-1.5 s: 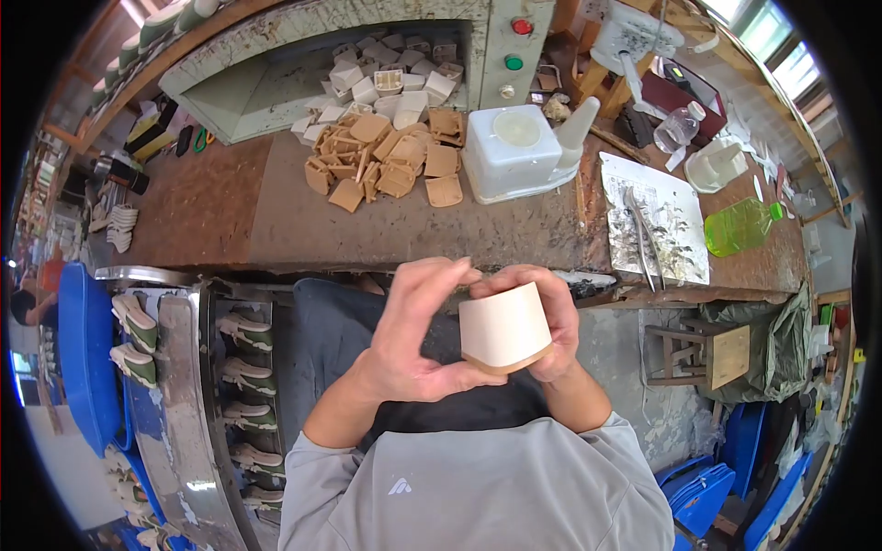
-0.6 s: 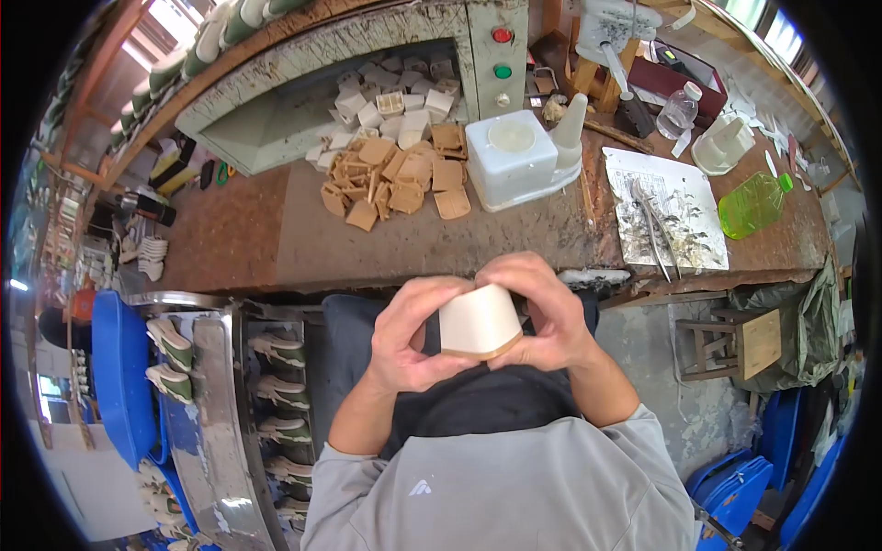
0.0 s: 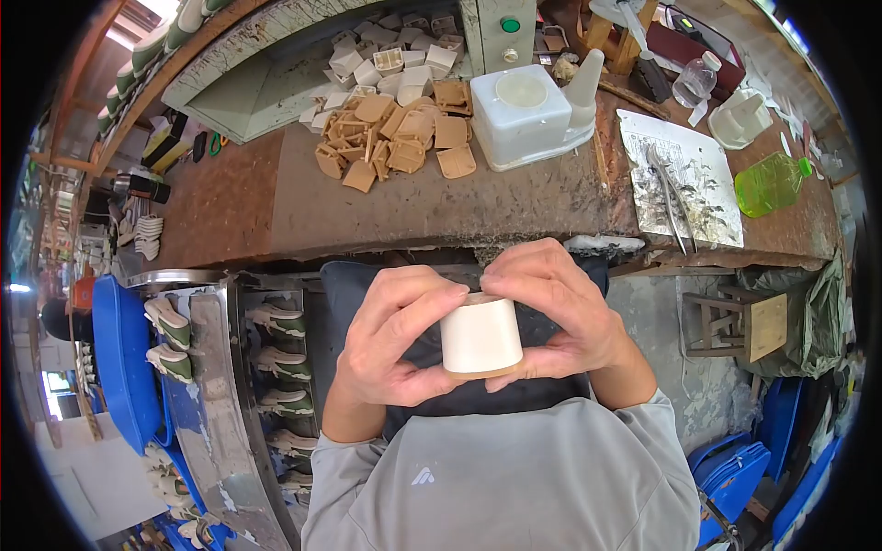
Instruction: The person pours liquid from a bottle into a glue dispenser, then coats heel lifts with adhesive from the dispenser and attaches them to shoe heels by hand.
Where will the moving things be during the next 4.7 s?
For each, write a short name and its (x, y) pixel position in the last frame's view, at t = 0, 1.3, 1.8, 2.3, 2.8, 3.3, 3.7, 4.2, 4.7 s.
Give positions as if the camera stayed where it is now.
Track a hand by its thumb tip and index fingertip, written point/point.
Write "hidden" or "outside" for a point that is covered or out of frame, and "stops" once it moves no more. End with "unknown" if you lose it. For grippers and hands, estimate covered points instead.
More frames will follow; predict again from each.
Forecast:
white shoe heel with tan lift: (481, 337) (263, 192) (255, 195) stops
white shoe heel block: (309, 116) (309, 116) (308, 115) (344, 198) (407, 208) (459, 195) (462, 198) stops
tan heel lift: (456, 163) (444, 155) (425, 217) (468, 184) (481, 192) (524, 84) (523, 89) (535, 95) (535, 85)
left hand: (475, 359)/(459, 285) (257, 193)/(257, 198) (312, 122)/(303, 104) (358, 200)/(329, 177) (408, 230)/(394, 202) (457, 218)/(442, 186) (455, 218)/(443, 172) (454, 220)/(445, 172) (450, 222)/(447, 179)
right hand: (486, 380)/(485, 285) (438, 172)/(455, 144) (471, 212)/(470, 188) (464, 204)/(463, 177) (475, 212)/(483, 191) (516, 112)/(522, 76) (524, 106)/(522, 78) (532, 111)/(531, 82) (530, 108)/(535, 77)

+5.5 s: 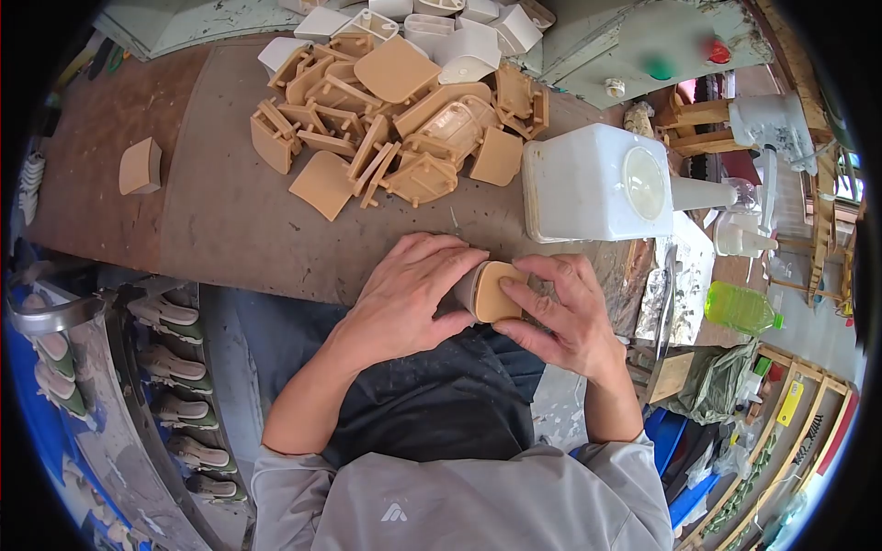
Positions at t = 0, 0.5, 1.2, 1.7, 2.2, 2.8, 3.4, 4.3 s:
white shoe heel block: (470, 291) (480, 295) (541, 416) (492, 286) (500, 288) (499, 288) (567, 440) (550, 490)
tan heel lift: (499, 292) (498, 290) (539, 443) (498, 274) (505, 282) (508, 275) (573, 432) (541, 512)
metal pliers: (668, 289) (668, 289) (668, 289) (668, 281) (602, 357) (522, 314) (627, 293) (627, 293)
left hand: (464, 316)/(484, 252) (481, 317)/(490, 262) (520, 448)/(538, 398) (488, 301)/(467, 253) (491, 317)/(475, 233) (489, 320)/(468, 236) (548, 455)/(583, 441) (534, 520)/(564, 492)
right hand: (506, 328)/(508, 287) (502, 331)/(505, 283) (544, 466)/(572, 403) (664, 291)/(680, 295) (603, 392)/(631, 345) (548, 363)/(555, 316) (613, 459)/(579, 402) (543, 521)/(596, 493)

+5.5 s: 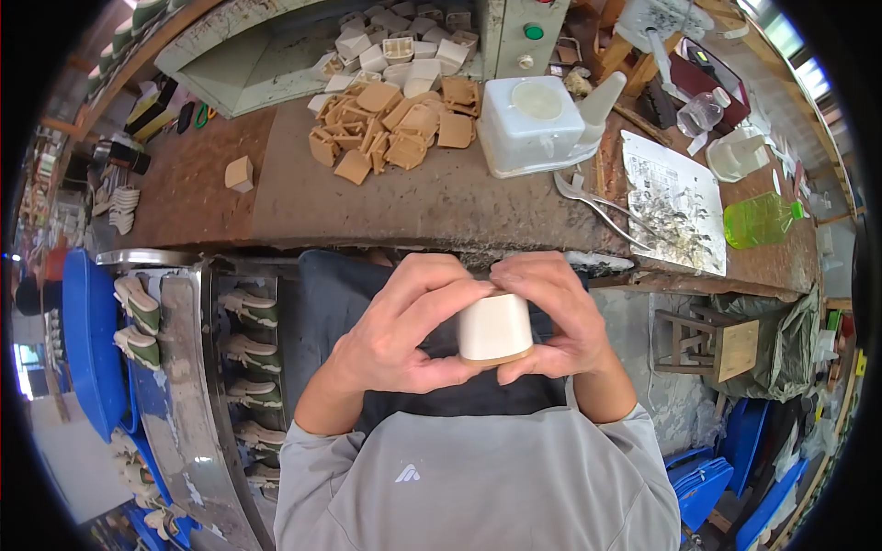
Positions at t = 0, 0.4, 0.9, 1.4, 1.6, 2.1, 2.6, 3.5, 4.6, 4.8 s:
white shoe heel block: (495, 326) (500, 299) (497, 327) (488, 359) (459, 335) (208, 152) (219, 164) stops
tan heel lift: (498, 358) (502, 331) (497, 370) (489, 395) (463, 374) (205, 147) (215, 160) stops
white shoe heel block: (318, 103) (318, 103) (318, 103) (318, 103) (318, 103) (318, 103) (319, 103) (271, 119) (374, 211) (359, 224)
tan heel lift: (405, 152) (405, 152) (405, 152) (405, 152) (405, 152) (405, 152) (405, 151) (436, 175) (445, 194) (459, 198)
left hand: (481, 349)/(487, 284) (499, 340)/(491, 259) (490, 361)/(480, 293) (474, 377)/(470, 311) (450, 365)/(432, 288) (201, 157)/(210, 169) (320, 106)/(309, 105) (279, 113)/(267, 112) (375, 232)/(363, 194) (323, 248)/(363, 195)
right hand: (494, 386)/(502, 277) (531, 367)/(512, 251) (531, 381)/(502, 262) (475, 402)/(497, 320) (456, 388)/(461, 302) (430, 223)/(442, 187) (402, 157)/(411, 126) (455, 183)/(448, 171) (438, 202)/(456, 185) (448, 216)/(461, 190)

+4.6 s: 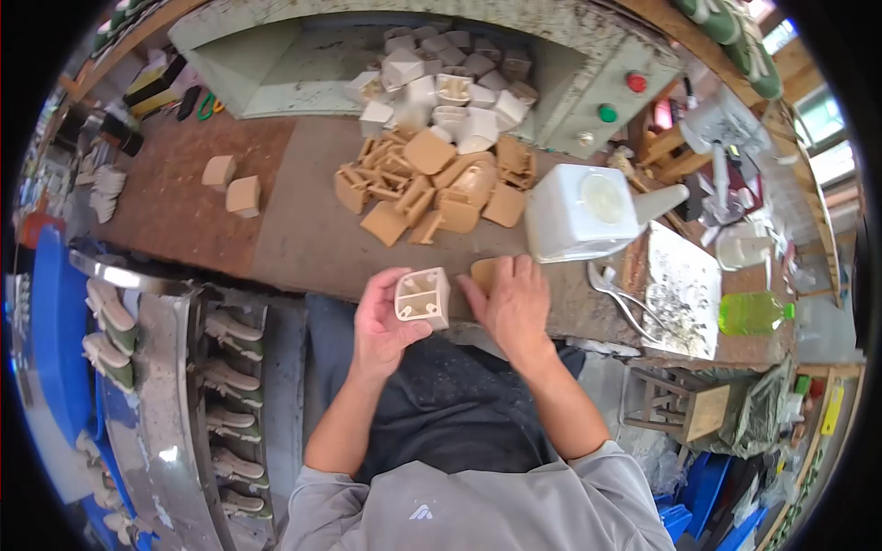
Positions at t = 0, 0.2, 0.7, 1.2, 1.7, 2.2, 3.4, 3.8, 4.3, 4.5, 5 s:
white shoe heel block: (422, 298) (421, 328) (467, 300) (500, 272) (499, 273) (501, 283) (492, 285) (504, 287) (503, 290) (499, 291) (504, 315)
tan heel lift: (485, 274) (500, 282) (572, 279) (606, 196) (609, 195) (620, 197) (507, 285) (506, 285) (505, 285) (501, 286) (503, 294)
metal pliers: (622, 298) (622, 298) (622, 298) (622, 298) (622, 298) (622, 298) (622, 298) (618, 298) (578, 314) (532, 296) (569, 302)
left hand: (424, 325)/(406, 270) (383, 361)/(416, 282) (476, 334)/(452, 272) (466, 280)/(457, 244) (494, 304)/(485, 242) (489, 309)/(485, 246) (497, 307)/(501, 262) (498, 305)/(499, 267) (500, 313)/(480, 246) (497, 314)/(478, 245) (507, 332)/(476, 262)
right hand: (478, 284)/(501, 270) (488, 301)/(506, 276) (569, 307)/(582, 271) (608, 220)/(614, 189) (609, 219)/(619, 190) (621, 228)/(625, 193) (511, 316)/(509, 279) (574, 323)/(612, 276) (573, 355)/(594, 309) (536, 341)/(554, 288) (586, 338)/(584, 293)

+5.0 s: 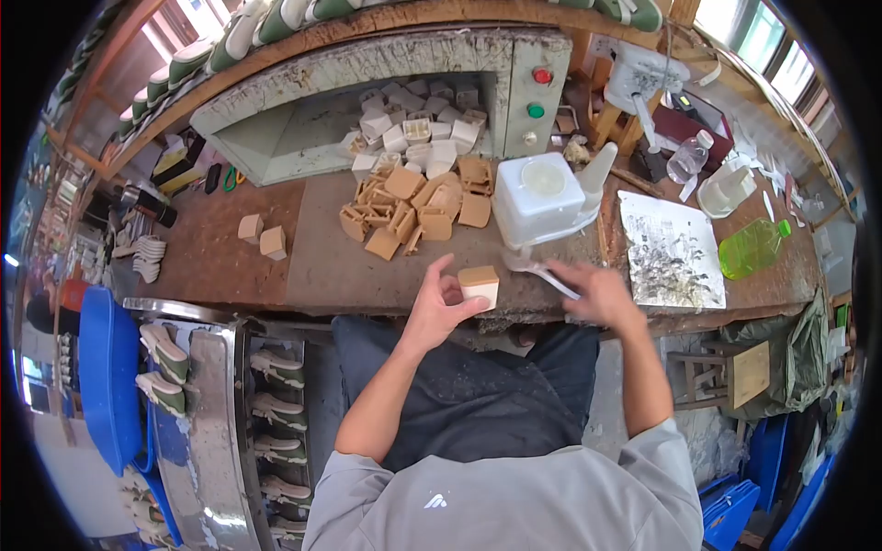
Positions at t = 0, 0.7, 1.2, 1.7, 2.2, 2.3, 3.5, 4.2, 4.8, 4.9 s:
white shoe heel block: (480, 291) (534, 369) (535, 406) (506, 393) (506, 369) (516, 374) (311, 215) (266, 198) stops
tan heel lift: (478, 275) (541, 396) (539, 433) (512, 425) (511, 403) (519, 408) (313, 210) (261, 196) stops
white shoe heel block: (364, 165) (364, 165) (364, 165) (364, 165) (364, 165) (364, 165) (364, 165) (364, 165) (334, 163) (321, 174)
tan heel lift: (412, 240) (412, 240) (412, 240) (412, 240) (412, 240) (412, 240) (412, 240) (416, 235) (465, 274) (467, 272)
metal pliers: (547, 277) (563, 269) stops
left hand: (483, 302)/(452, 256) (522, 399)/(521, 340) (533, 424)/(529, 375) (489, 430)/(484, 350) (497, 396)/(496, 342) (504, 402)/(502, 350) (295, 218)/(283, 206) (320, 171)/(313, 167) (339, 166)/(330, 157) (320, 169)/(312, 162)
right hand: (567, 302)/(553, 262) (542, 416)/(538, 330) (535, 445)/(543, 371) (518, 425)/(528, 369) (509, 427)/(522, 323) (518, 431)/(518, 329) (453, 305)/(460, 259) (421, 240)/(423, 221) (470, 264)/(472, 249) (470, 273)/(475, 252)

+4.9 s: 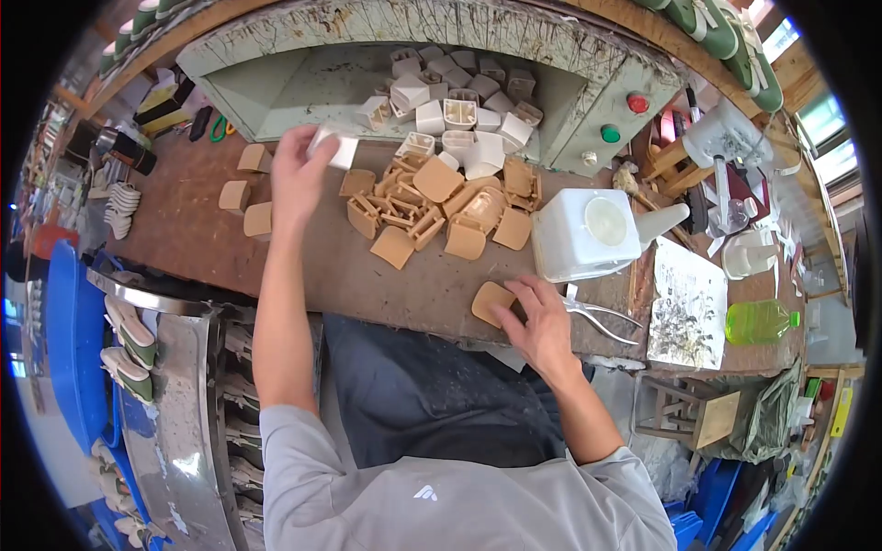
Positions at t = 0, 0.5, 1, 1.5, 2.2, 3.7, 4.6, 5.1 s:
white shoe heel block: (335, 150) (429, 320) (475, 299) (512, 315) (519, 317) (514, 316) (509, 313) (515, 319)
tan heel lift: (493, 303) (508, 306) (608, 219) (607, 220) (610, 217) (538, 318) (523, 316) (524, 316)
left hand: (334, 145)/(325, 131) (439, 331)/(436, 280) (485, 327)/(474, 276) (501, 340)/(508, 286) (473, 381)/(476, 319) (504, 337)/(507, 281) (516, 333)/(516, 292) (518, 330)/(517, 293)
right hand: (500, 309)/(510, 286) (517, 328)/(529, 295) (612, 244)/(616, 211) (608, 243)/(616, 213) (610, 242)/(619, 211) (541, 350)/(543, 306) (527, 343)/(523, 308) (531, 344)/(531, 308)

